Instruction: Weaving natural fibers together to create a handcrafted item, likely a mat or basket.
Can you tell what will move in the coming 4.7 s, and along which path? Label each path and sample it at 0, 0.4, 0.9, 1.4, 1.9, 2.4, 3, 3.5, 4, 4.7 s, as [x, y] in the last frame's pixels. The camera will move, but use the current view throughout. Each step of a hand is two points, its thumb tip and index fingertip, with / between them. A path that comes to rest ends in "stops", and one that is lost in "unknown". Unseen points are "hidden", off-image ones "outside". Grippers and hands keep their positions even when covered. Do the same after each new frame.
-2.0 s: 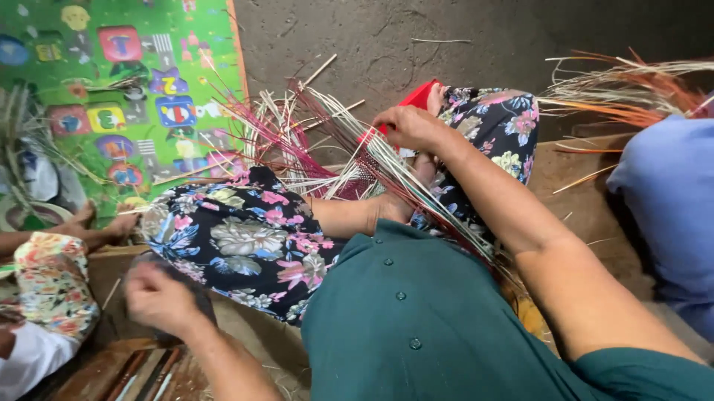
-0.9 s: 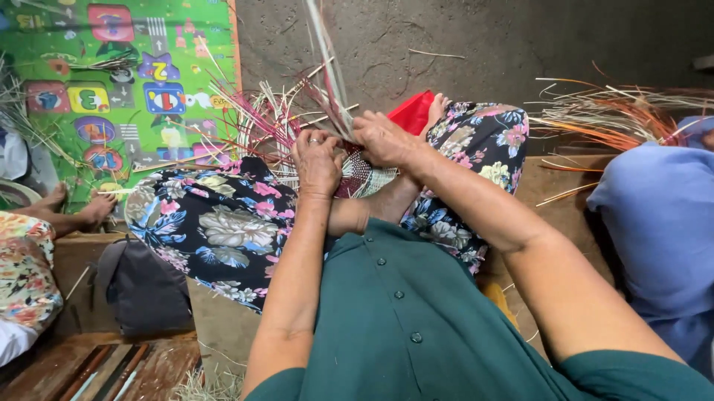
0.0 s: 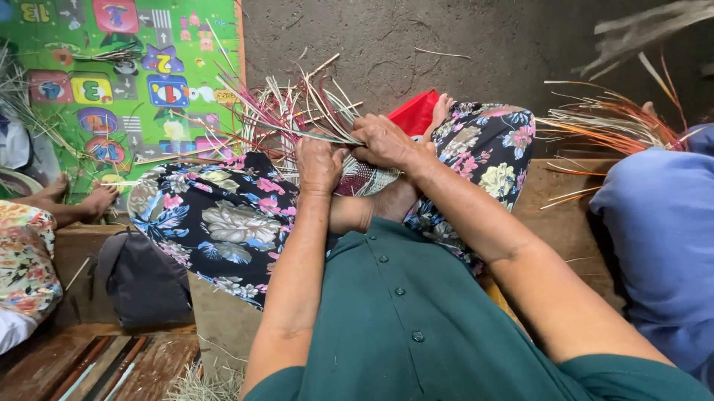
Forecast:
right hand: [353, 154]/[359, 148] [357, 161]/[362, 153] [360, 147]/[365, 144] [359, 152]/[359, 147] [363, 155]/[365, 148] [359, 148]/[362, 143] [363, 150]/[365, 146] [363, 159]/[364, 151] [359, 160]/[355, 149] [365, 164]/[365, 158]

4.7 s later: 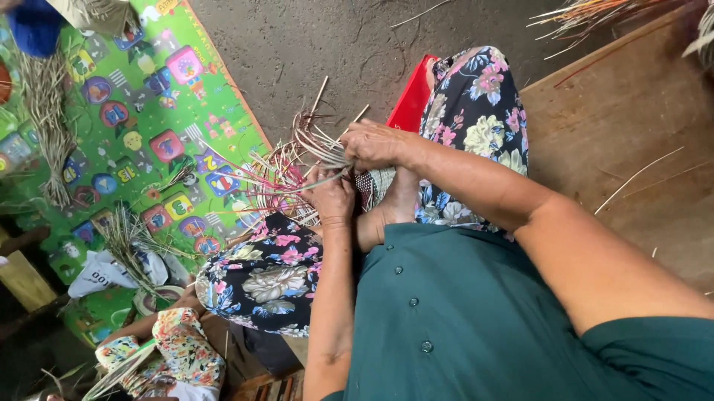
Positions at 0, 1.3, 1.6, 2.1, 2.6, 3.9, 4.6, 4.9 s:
right hand: [356, 171]/[355, 165] [345, 168]/[340, 158] [350, 166]/[349, 158] [350, 161]/[345, 155] [345, 156]/[344, 154] [353, 160]/[345, 158] [354, 162]/[353, 157] [335, 151]/[338, 145]

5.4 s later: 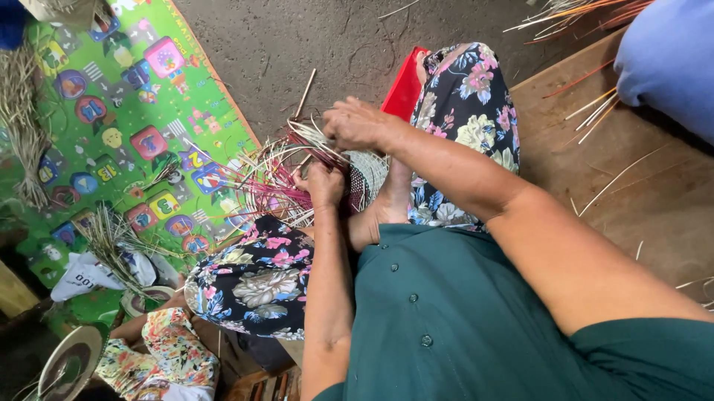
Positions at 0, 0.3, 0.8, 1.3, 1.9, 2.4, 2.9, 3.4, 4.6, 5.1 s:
partly woven maroon and cream basket with loose fiber strands: [349, 173] [348, 172] [349, 172] [347, 176] [349, 176] [351, 175] [348, 178] [316, 197] [343, 179] [333, 190]
left hand: [339, 163]/[345, 163] [334, 163]/[335, 157] [336, 160]/[340, 160] [328, 163]/[329, 160] [333, 160]/[335, 162] [337, 159]/[340, 165] [346, 151]/[340, 149] [308, 136]/[301, 145] [313, 137]/[305, 137] [243, 147]/[229, 149]
right hand: [337, 147]/[338, 144] [333, 150]/[341, 143] [333, 145]/[328, 141] [342, 157]/[338, 150] [335, 151]/[335, 147] [328, 148]/[330, 146] [337, 174]/[344, 160] [273, 168]/[268, 176] [334, 144]/[335, 141] [329, 115]/[326, 103]

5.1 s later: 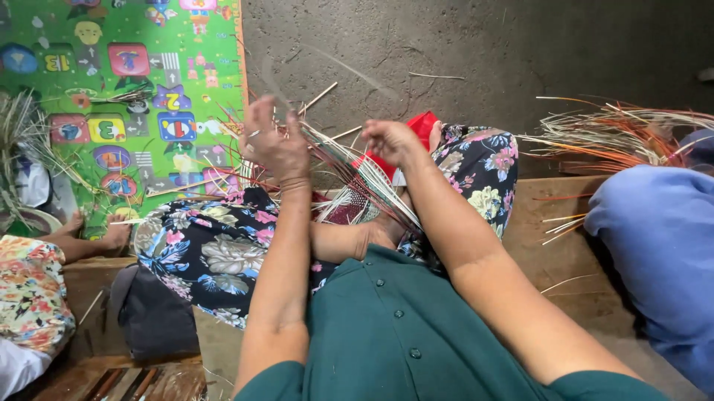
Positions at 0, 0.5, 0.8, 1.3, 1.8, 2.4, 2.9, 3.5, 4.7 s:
left hand: [303, 111]/[288, 105] [368, 157]/[360, 154] [368, 159]/[360, 153] [369, 160]/[362, 157] [371, 159]/[364, 158] [351, 154]/[344, 156] [371, 158]/[361, 154] [352, 151]/[348, 155] [341, 184]/[339, 186]
right hand: [368, 131]/[369, 121] [364, 145]/[370, 154] [362, 149]/[367, 151] [368, 152]/[364, 149] [372, 135]/[370, 134] [361, 149]/[365, 157] [374, 113]/[373, 112] [357, 146]/[364, 153] [365, 151]/[362, 148]

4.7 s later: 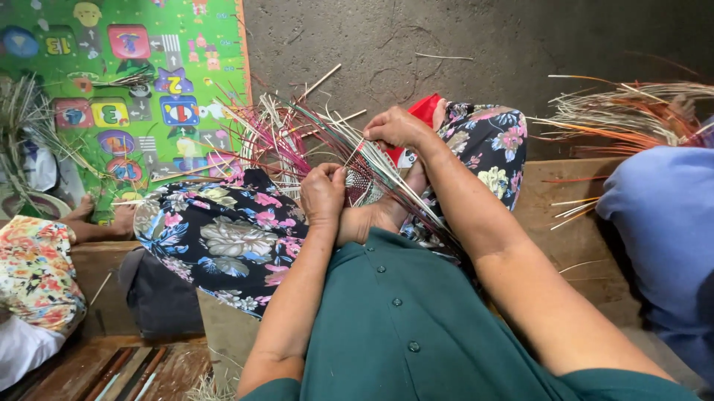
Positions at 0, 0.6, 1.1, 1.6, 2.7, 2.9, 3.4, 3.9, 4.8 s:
left hand: [343, 168]/[340, 170] [344, 171]/[347, 171] [336, 162]/[337, 165] [350, 150]/[343, 153] [344, 170]/[344, 166] [347, 171]/[348, 161] [351, 182]/[351, 173] [349, 173]/[348, 161] [346, 173]/[349, 168]
right hand: [367, 134]/[364, 131] [352, 169]/[353, 155] [356, 164]/[352, 148] [355, 164]/[348, 147] [386, 155]/[362, 135] [355, 168]/[342, 166] [358, 180]/[364, 165] [343, 160]/[352, 148] [346, 165]/[348, 156]

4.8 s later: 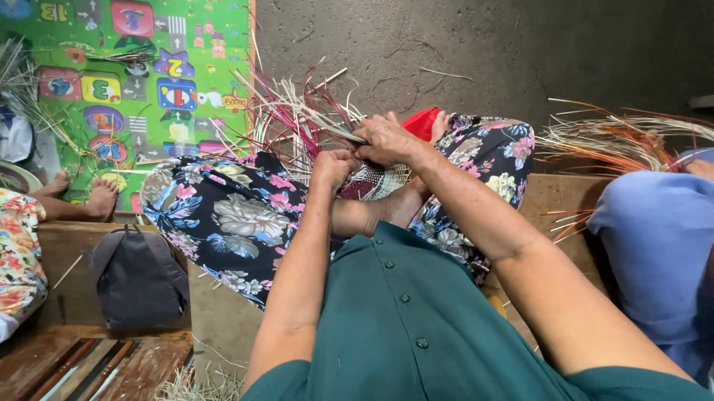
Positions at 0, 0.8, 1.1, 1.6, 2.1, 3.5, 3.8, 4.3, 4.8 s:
left hand: [353, 169]/[356, 164] [355, 158]/[352, 159] [350, 160]/[339, 158] [350, 157]/[346, 152] [347, 156]/[344, 153] [356, 155]/[347, 151] [358, 158]/[349, 156] [354, 156]/[347, 154] [360, 156]/[351, 147]
right hand: [358, 159]/[360, 150] [365, 166]/[368, 166] [367, 163]/[368, 158] [360, 151]/[366, 146] [366, 167]/[370, 161] [358, 149]/[364, 138] [369, 162]/[371, 152] [364, 153]/[371, 144] [355, 140]/[362, 134]

